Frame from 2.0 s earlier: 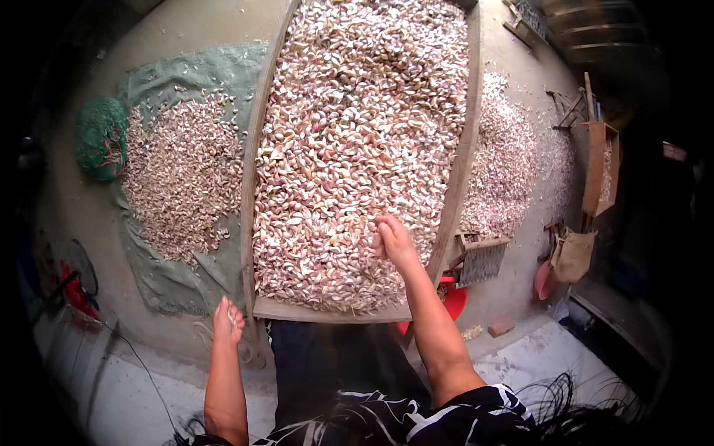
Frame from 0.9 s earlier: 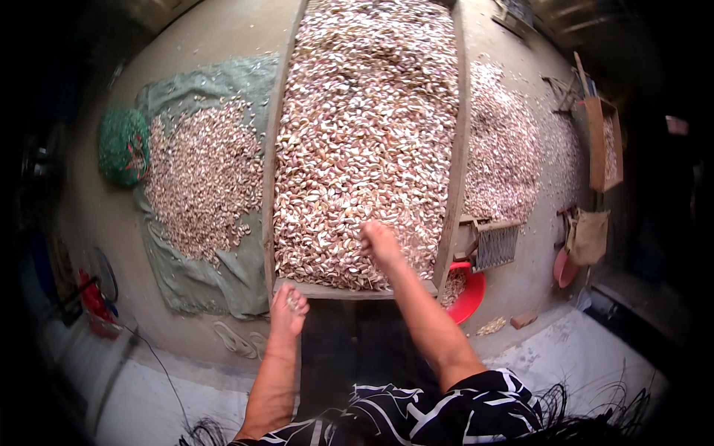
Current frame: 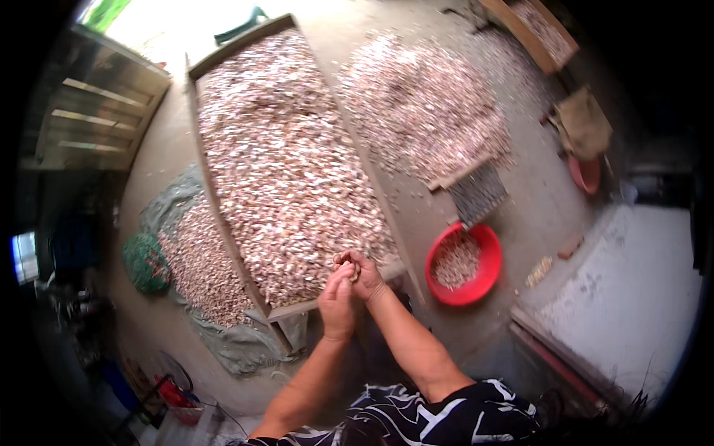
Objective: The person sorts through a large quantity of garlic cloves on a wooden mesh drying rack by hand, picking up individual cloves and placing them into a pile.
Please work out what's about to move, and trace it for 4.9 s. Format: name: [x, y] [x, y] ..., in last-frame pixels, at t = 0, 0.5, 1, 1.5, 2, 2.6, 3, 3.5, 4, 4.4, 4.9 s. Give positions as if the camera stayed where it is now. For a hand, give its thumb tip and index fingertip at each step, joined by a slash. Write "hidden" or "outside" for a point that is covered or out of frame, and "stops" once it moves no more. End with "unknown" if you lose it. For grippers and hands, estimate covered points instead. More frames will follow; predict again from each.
left hand: [345, 278]/[352, 271] [279, 347]/[281, 351] [320, 399]/[324, 399] [304, 418]/[308, 418] [299, 428]/[304, 427] [225, 415]/[228, 415] [217, 405]/[221, 405] [196, 389]/[200, 390] [140, 316]/[143, 318] [118, 233]/[117, 237] [105, 171]/[103, 177]
right hand: [353, 251]/[345, 259] [482, 275]/[494, 277] [381, 276]/[383, 269] [322, 307]/[324, 299] [326, 309]/[329, 305] [299, 314]/[299, 306] [296, 316]/[299, 309] [289, 318]/[296, 313] [279, 302]/[284, 302] [256, 238]/[263, 238] [186, 160]/[194, 157]

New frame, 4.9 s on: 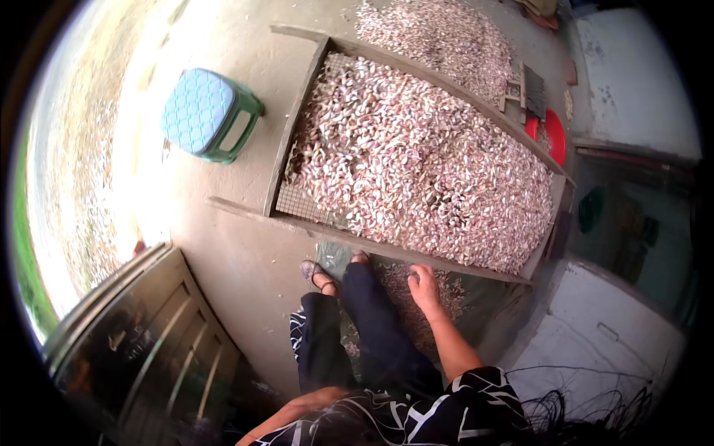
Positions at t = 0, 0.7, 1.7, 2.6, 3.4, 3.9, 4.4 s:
left hand: [345, 399]/[349, 403] [293, 368]/[294, 372] [391, 254]/[387, 250] [357, 232]/[355, 225] [378, 243]/[377, 246] [363, 226]/[361, 241] [364, 238]/[359, 256]
right hand: [409, 278]/[411, 266] [411, 216]/[413, 208] [398, 238]/[401, 237] [378, 236]/[378, 237] [427, 236]/[429, 238] [386, 239]/[385, 235] [453, 245]/[450, 241]

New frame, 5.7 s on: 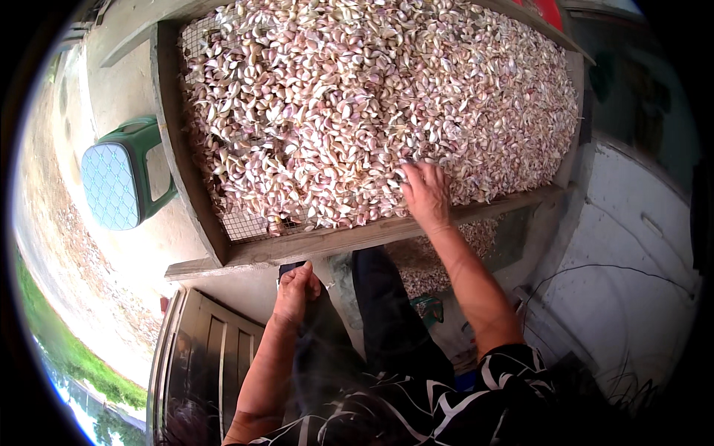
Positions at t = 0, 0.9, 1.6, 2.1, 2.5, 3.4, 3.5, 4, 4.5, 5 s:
left hand: [307, 262]/[312, 288] [261, 268]/[269, 288] [239, 252]/[250, 264] [232, 248]/[242, 259] [233, 258]/[244, 268] [232, 255]/[243, 267] [232, 255]/[243, 267] [234, 251]/[245, 266] stops
right hand: [402, 186]/[404, 173] [275, 212]/[270, 188] [249, 213]/[255, 208] [269, 126]/[271, 98] [259, 211]/[249, 196] [280, 140]/[285, 130] [281, 140]/[286, 132] [323, 174]/[324, 152] [354, 203]/[359, 176] [318, 200]/[329, 170]

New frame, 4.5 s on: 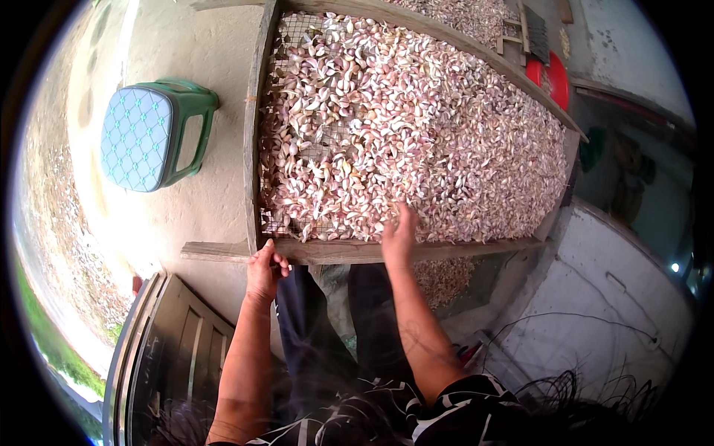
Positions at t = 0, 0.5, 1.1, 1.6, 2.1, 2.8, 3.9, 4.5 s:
right hand: [387, 222]/[398, 201] [357, 213]/[373, 190] [414, 190]/[428, 174] [349, 223]/[349, 210] [323, 231]/[332, 228] [363, 184]/[370, 176] [337, 219]/[340, 220] [354, 121]/[357, 123]

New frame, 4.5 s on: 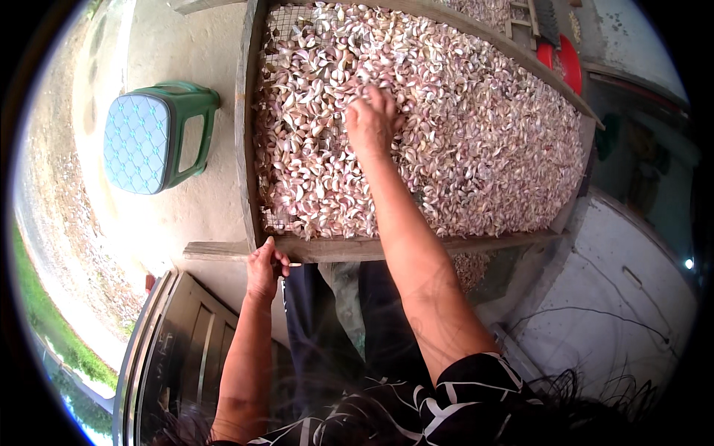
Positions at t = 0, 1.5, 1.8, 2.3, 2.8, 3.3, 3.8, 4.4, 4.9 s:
right hand: [350, 112]/[353, 115] [366, 39]/[372, 41] [306, 130]/[311, 130] [406, 80]/[410, 84] [366, 169]/[369, 172] [391, 123]/[394, 125] [341, 214]/[343, 211] [321, 180]/[318, 189] [328, 199]/[329, 193]

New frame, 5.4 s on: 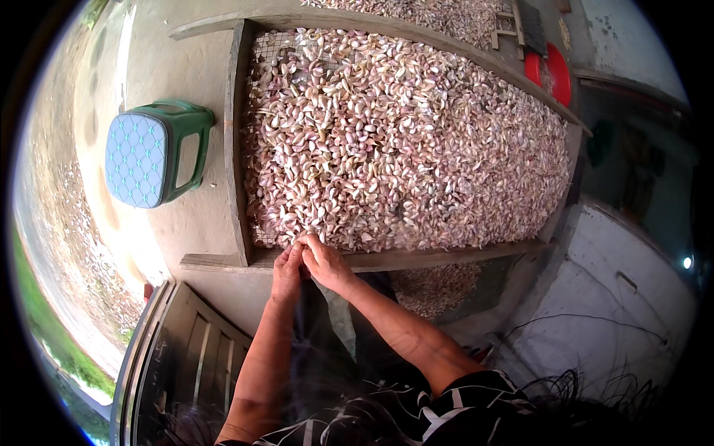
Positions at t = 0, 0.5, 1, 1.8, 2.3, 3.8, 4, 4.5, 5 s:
left hand: [296, 245]/[307, 247] [290, 233]/[299, 239] [276, 237]/[283, 261] [287, 249]/[293, 270] [285, 251]/[291, 271] [278, 251]/[282, 272] [284, 250]/[286, 269] [285, 250]/[286, 270] [297, 248]/[302, 265]
right hand: [306, 249]/[304, 239] [309, 257]/[307, 245] [372, 204]/[381, 189] [427, 190]/[432, 179] [392, 177]/[394, 165] [341, 168]/[346, 148] [389, 198]/[383, 192] [402, 162]/[409, 143] [418, 106]/[417, 90]

